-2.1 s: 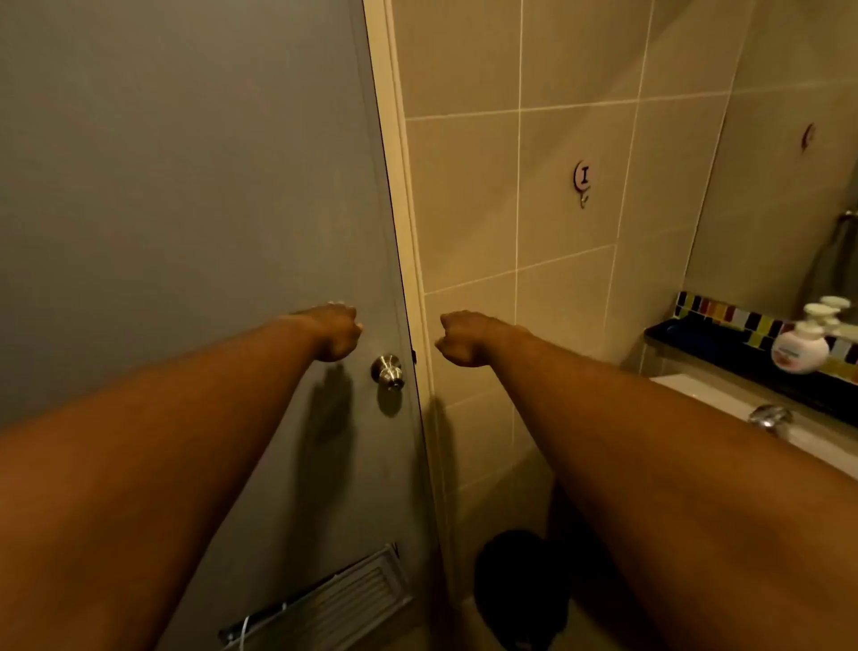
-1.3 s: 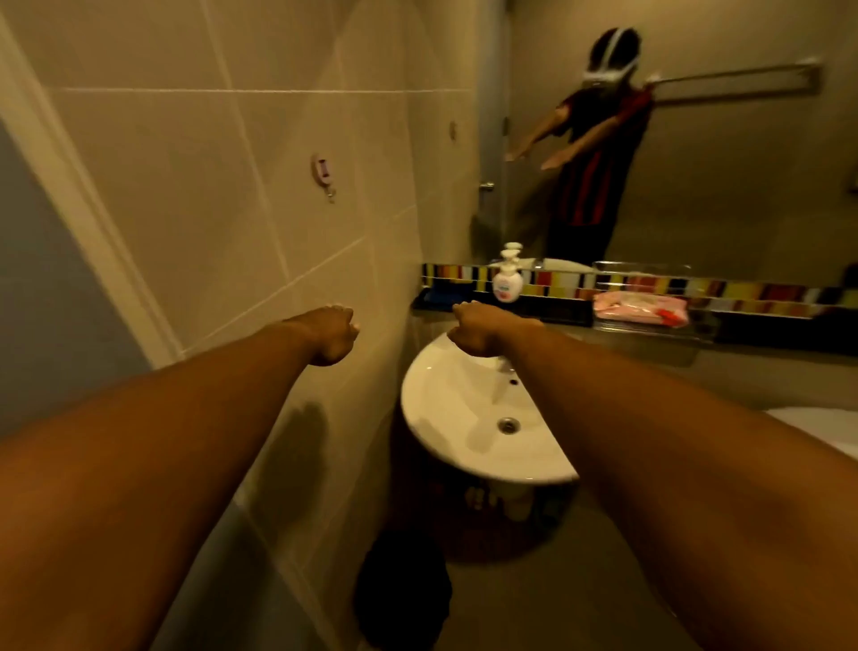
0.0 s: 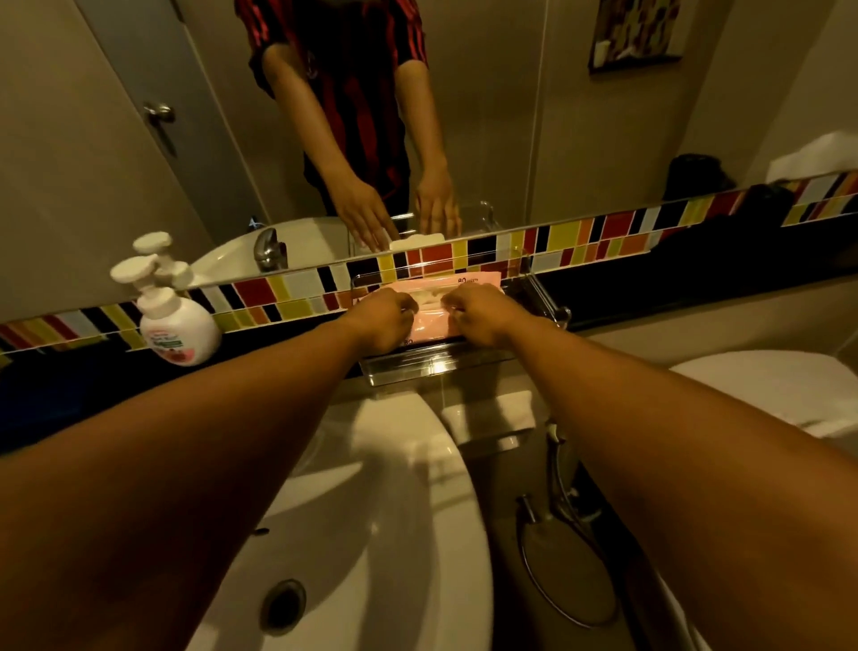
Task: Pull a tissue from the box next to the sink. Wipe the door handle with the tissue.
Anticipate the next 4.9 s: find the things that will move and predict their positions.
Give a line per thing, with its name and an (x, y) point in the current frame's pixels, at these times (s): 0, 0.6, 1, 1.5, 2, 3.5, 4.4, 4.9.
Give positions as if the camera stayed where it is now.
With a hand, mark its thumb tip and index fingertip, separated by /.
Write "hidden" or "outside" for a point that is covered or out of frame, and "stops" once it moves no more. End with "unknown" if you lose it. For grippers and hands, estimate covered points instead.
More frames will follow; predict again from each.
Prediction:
white tissue: (430, 299) (428, 291) (417, 294) (295, 310) hidden hidden hidden hidden
left hand: (409, 310)/(417, 308) (408, 315)/(409, 306) (398, 310)/(401, 301) (269, 289)/(283, 288) unknown
right hand: (453, 317)/(444, 303) (456, 319)/(445, 305) (428, 304)/(431, 301) (389, 315)/(379, 309) unknown

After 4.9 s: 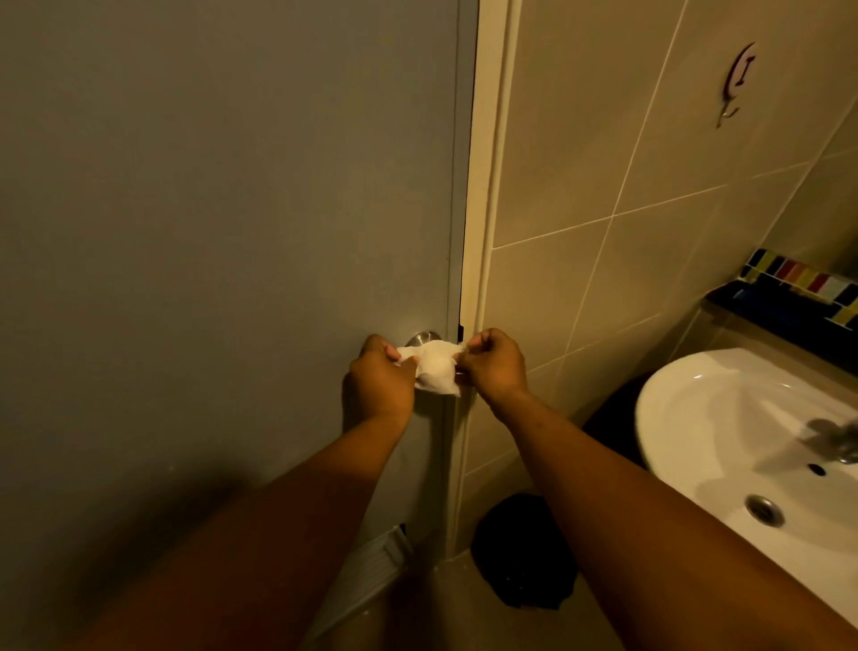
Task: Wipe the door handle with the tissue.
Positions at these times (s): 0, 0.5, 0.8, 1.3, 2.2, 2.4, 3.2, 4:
white tissue: (437, 365) (433, 370) (426, 374) (418, 366) (420, 364) (434, 357) (421, 358) (422, 369)
left hand: (413, 358)/(398, 362) (413, 372)/(415, 361) (408, 343)/(411, 325) (394, 265)/(419, 205) (397, 264)/(424, 204) (396, 264)/(423, 204) (395, 265)/(422, 205) (417, 294)/(425, 261)
right hand: (462, 358)/(467, 350) (450, 359)/(442, 348) (443, 364)/(438, 342) (422, 353)/(434, 350) (419, 354)/(427, 347) (444, 349)/(424, 349) (428, 346)/(434, 350) (444, 377)/(447, 334)

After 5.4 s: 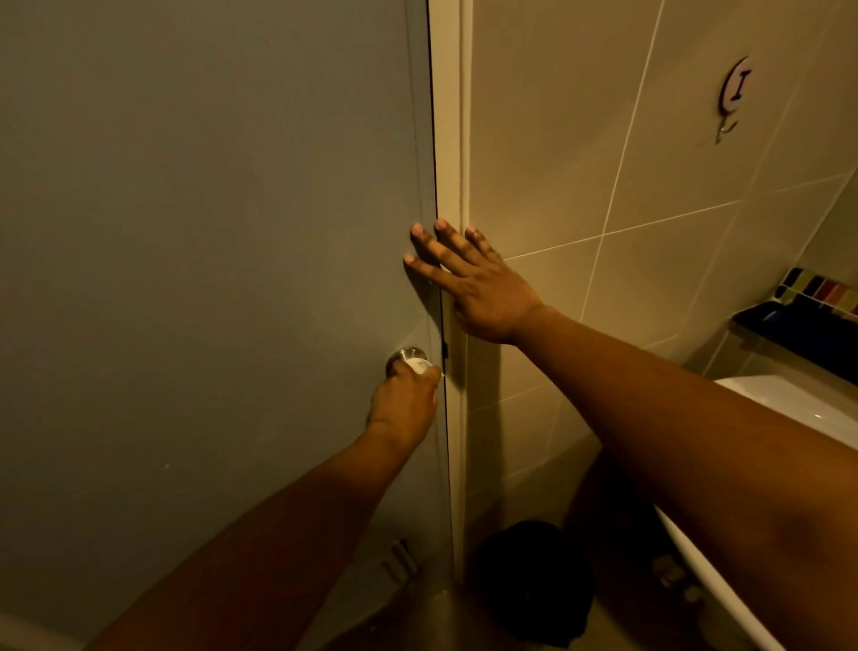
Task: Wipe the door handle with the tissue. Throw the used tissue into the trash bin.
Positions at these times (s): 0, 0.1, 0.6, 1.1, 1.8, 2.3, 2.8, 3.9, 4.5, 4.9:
white tissue: (418, 365) (420, 368) (426, 373) (423, 378) (409, 378) (422, 384) (481, 451) (548, 555) (531, 582) (531, 582)
left hand: (428, 383)/(427, 364) (429, 392)/(427, 373) (440, 398)/(437, 376) (431, 399)/(414, 360) (416, 396)/(404, 368) (412, 403)/(409, 380) (459, 457)/(465, 445) (549, 522)/(542, 519) (539, 528)/(536, 528) (551, 502)/(543, 509)
right hand: (463, 290)/(410, 251) (466, 291)/(410, 251) (479, 287)/(409, 254) (455, 341)/(432, 320) (416, 393)/(414, 367) (431, 396)/(432, 380) (495, 469)/(493, 468) (576, 556)/(575, 557) (557, 555)/(567, 549) (570, 526)/(587, 522)

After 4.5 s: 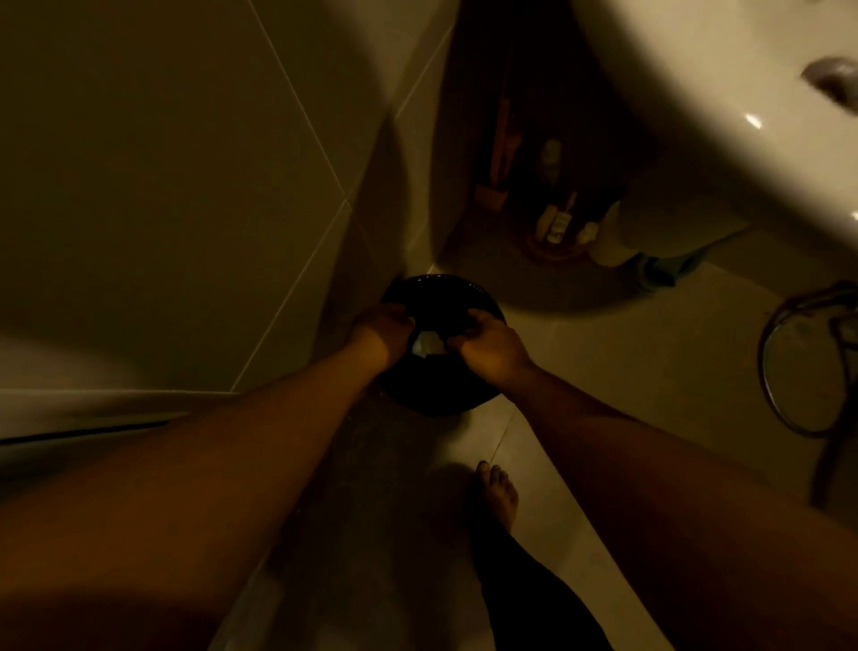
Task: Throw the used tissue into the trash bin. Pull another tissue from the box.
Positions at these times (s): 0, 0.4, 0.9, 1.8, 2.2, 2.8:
left hand: (407, 317)/(403, 313) (401, 287)/(395, 305) unknown
right hand: (454, 339)/(461, 313) (461, 309)/(482, 270) unknown

